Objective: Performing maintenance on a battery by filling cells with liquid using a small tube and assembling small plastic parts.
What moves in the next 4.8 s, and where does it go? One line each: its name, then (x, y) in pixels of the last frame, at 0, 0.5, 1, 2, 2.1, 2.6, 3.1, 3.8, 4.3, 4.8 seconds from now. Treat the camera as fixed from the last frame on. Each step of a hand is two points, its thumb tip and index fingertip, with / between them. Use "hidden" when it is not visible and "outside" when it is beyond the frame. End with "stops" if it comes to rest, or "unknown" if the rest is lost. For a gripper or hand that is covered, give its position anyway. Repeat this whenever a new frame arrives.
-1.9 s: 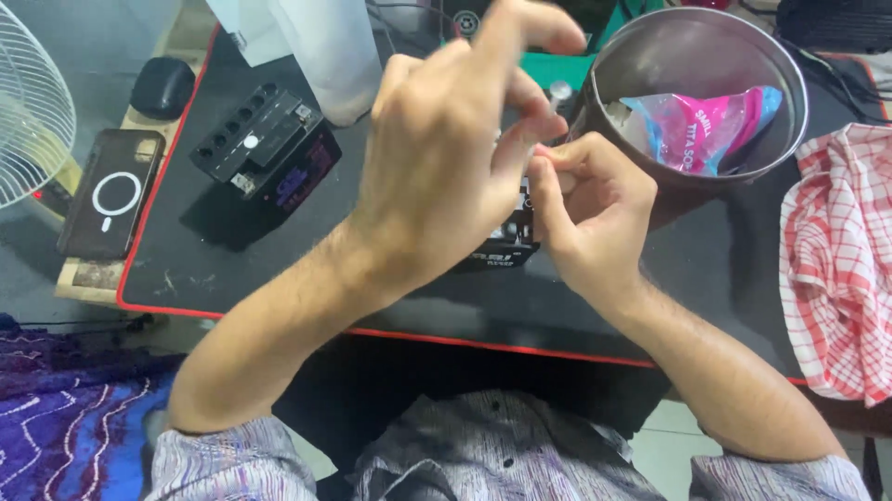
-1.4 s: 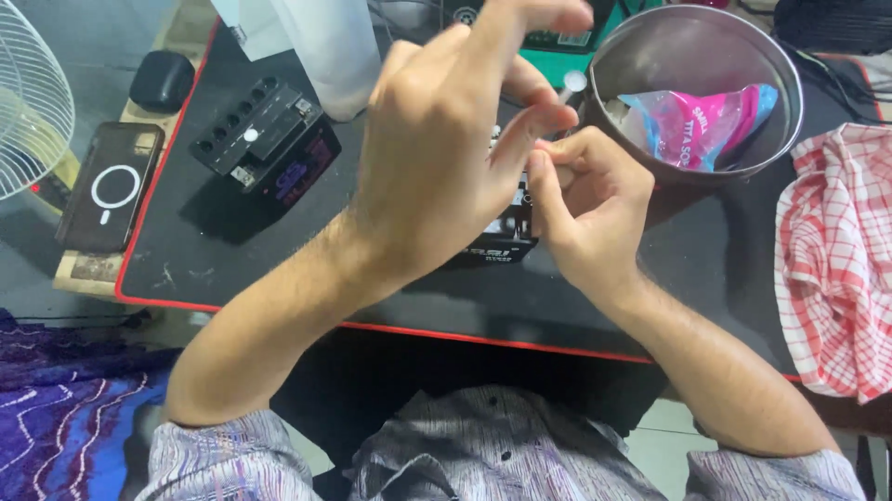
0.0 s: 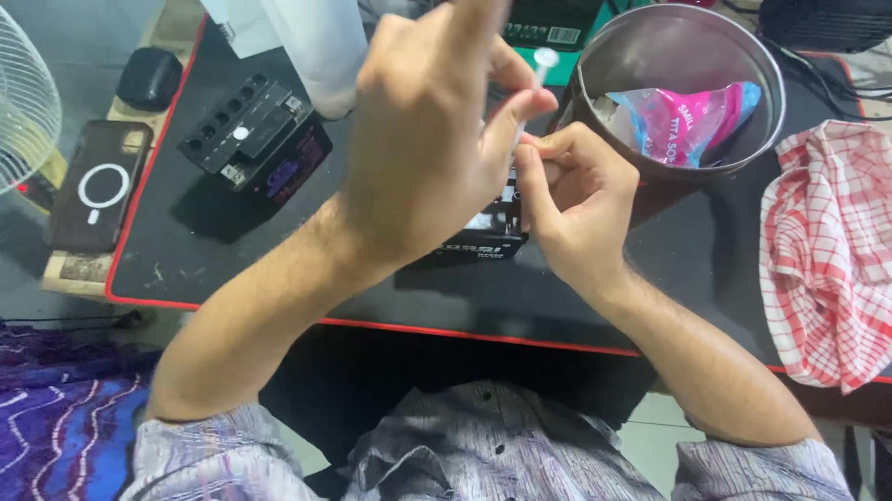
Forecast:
thin clear plastic syringe: (520, 134) (510, 140) (518, 130) (525, 140) (526, 139) (516, 138) (522, 135) outside (873, 15) (800, 37)
left hand: (533, 101)/(535, 6) (549, 95)/(572, 18) (496, 16)/(457, 4) (513, 178)/(513, 165) (515, 176)/(511, 166) (517, 166)/(504, 165) (519, 160)/(509, 155) (812, 46)/(752, 59) (735, 48)/(717, 57) (720, 48)/(697, 65)
right hand: (519, 146)/(527, 174) (521, 147)/(528, 176) (521, 146)/(527, 168) (542, 140)/(532, 142) (542, 140)/(530, 141) (521, 145)/(525, 122) (521, 148)/(538, 120) outside outside/(870, 65) outside/(828, 36)

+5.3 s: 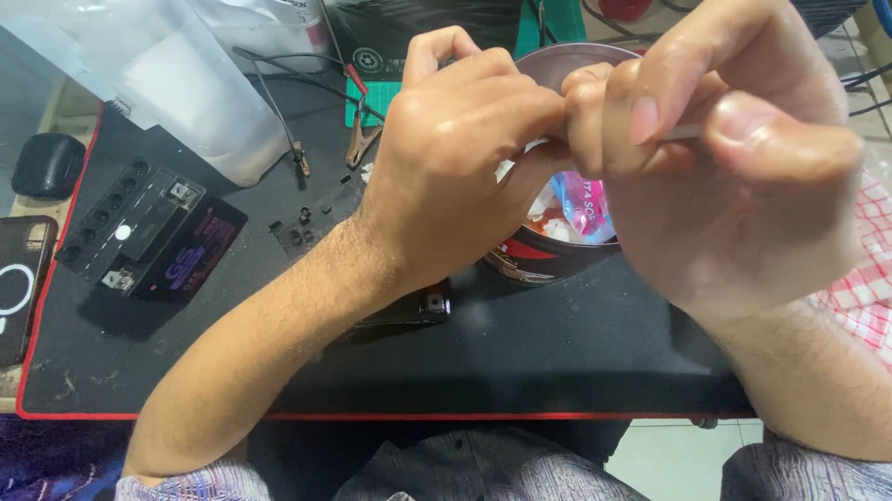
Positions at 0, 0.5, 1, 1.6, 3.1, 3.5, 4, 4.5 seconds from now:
thin clear plastic syringe: (613, 135) (577, 135) (594, 122) (602, 117) (554, 131) (594, 122) (597, 111) (613, 128)
left hand: (559, 106)/(563, 153) (556, 112)/(551, 158) (616, 127)/(565, 136) (607, 122)/(579, 138) (578, 110)/(560, 144) (593, 131)/(569, 136) (599, 118)/(579, 134) (600, 131)/(576, 145)
right hand: (711, 123)/(658, 117) (692, 111)/(662, 126) (652, 85)/(629, 68) (732, 20)/(668, 67) (608, 87)/(569, 114) (642, 85)/(600, 103) (690, 45)/(648, 59) (676, 72)/(634, 82)

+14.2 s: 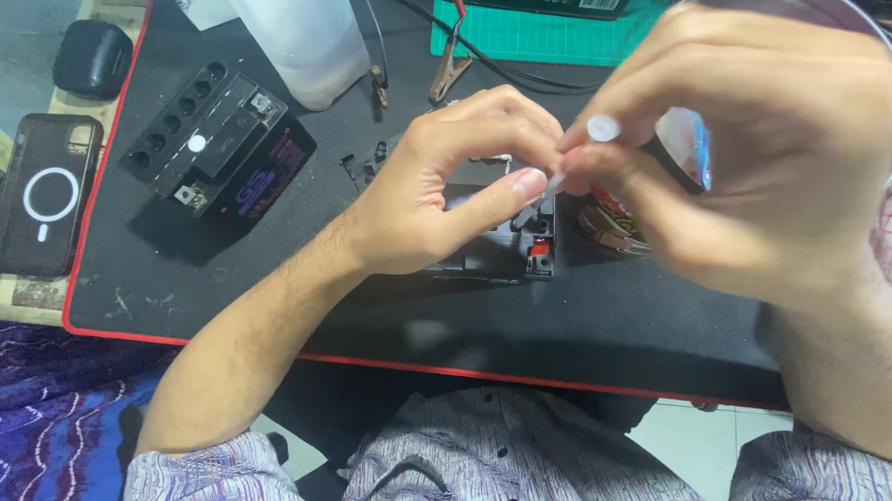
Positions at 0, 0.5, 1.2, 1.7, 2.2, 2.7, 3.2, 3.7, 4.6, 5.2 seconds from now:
thin clear plastic syringe: (549, 188) (558, 180) (568, 190) (574, 180) (570, 186) (570, 187) (573, 186) (558, 189) (587, 193) outside
left hand: (542, 176)/(555, 187) (543, 175)/(577, 192) (549, 184)/(583, 201) (552, 179)/(586, 196) (550, 184)/(587, 198) (555, 183)/(590, 199) (552, 186)/(590, 199) (552, 221)/(547, 194) (577, 215)/(569, 200) outside/(888, 149)

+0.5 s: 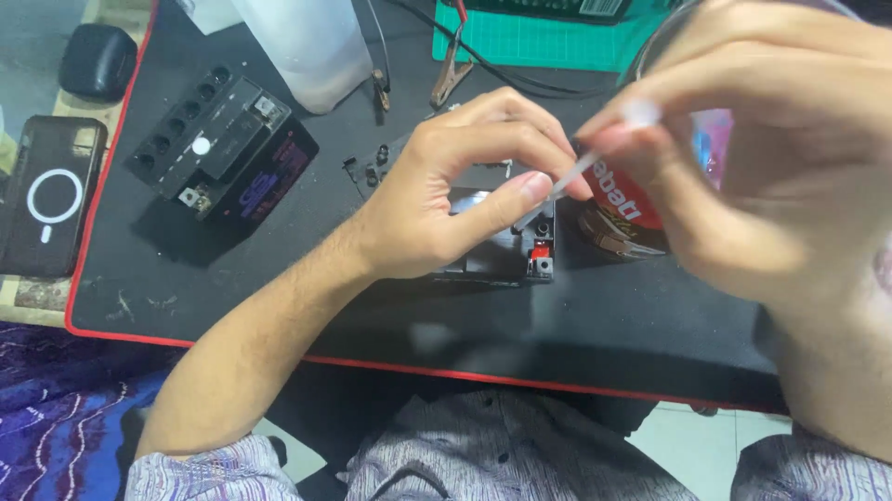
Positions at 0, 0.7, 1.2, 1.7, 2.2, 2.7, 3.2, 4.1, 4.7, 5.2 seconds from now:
thin clear plastic syringe: (560, 184) (570, 194) (575, 184) (571, 190) (571, 191) (575, 190) (560, 193) (588, 197) outside outside
left hand: (545, 179)/(578, 196) (551, 188)/(584, 205) (553, 183)/(587, 200) (552, 187)/(588, 202) (557, 187)/(591, 202) (554, 190)/(591, 203) (554, 225)/(549, 197) (578, 218)/(570, 204) outside/(883, 156) (876, 60)/outside

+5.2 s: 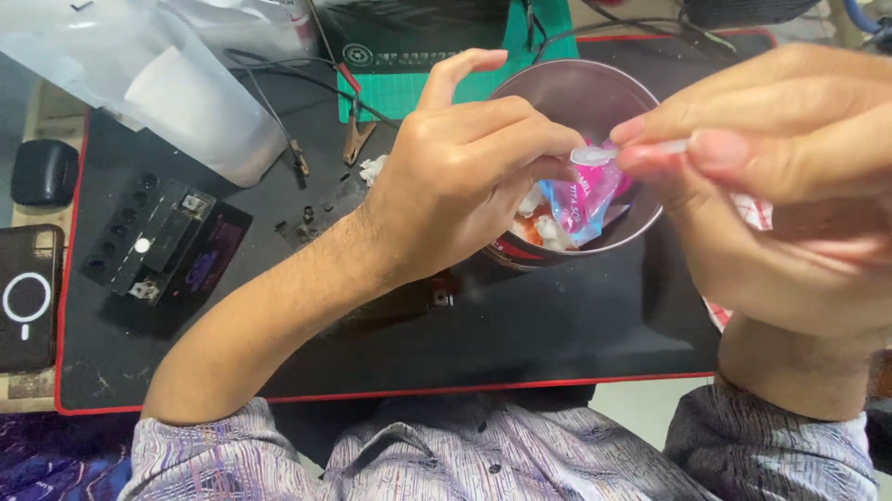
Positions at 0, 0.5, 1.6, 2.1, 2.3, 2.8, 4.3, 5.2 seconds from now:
thin clear plastic syringe: (596, 156) (564, 143) (545, 133) (535, 130) (553, 142) (562, 153) (580, 218) (408, 276)
left hand: (571, 148)/(567, 154) (552, 133)/(553, 141) (535, 123)/(540, 130) (537, 117)/(544, 130) (537, 121)/(542, 138) (543, 142)/(541, 155) (533, 186)/(574, 193) (368, 287)/(387, 280)
right hand: (635, 132)/(701, 145) (588, 132)/(619, 120) (533, 104)/(577, 136) (519, 111)/(565, 139) (546, 132)/(597, 151) (556, 149)/(617, 176) (572, 241)/(609, 257) (446, 281)/(439, 277)

